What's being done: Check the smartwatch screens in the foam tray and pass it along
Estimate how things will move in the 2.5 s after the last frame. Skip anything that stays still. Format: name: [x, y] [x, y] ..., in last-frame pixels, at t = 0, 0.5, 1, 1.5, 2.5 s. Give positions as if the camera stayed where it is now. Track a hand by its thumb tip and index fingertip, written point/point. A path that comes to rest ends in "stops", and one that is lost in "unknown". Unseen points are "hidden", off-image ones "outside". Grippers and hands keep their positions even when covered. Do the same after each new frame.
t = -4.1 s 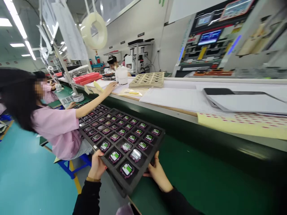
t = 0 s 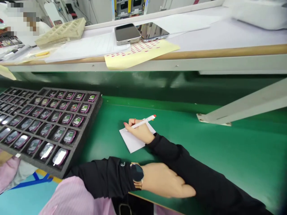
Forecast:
white pen with red end: [141, 123] [140, 124] [161, 182] [158, 173] [153, 141]
left hand: [181, 187]/[184, 189] [181, 189]/[185, 190] [182, 144]/[176, 144] [156, 137]/[157, 130] [126, 148]/[132, 131]
right hand: [125, 124]/[134, 129] [125, 125]/[134, 129] [131, 181]/[134, 163] [137, 163]/[149, 151] [142, 133]/[147, 133]

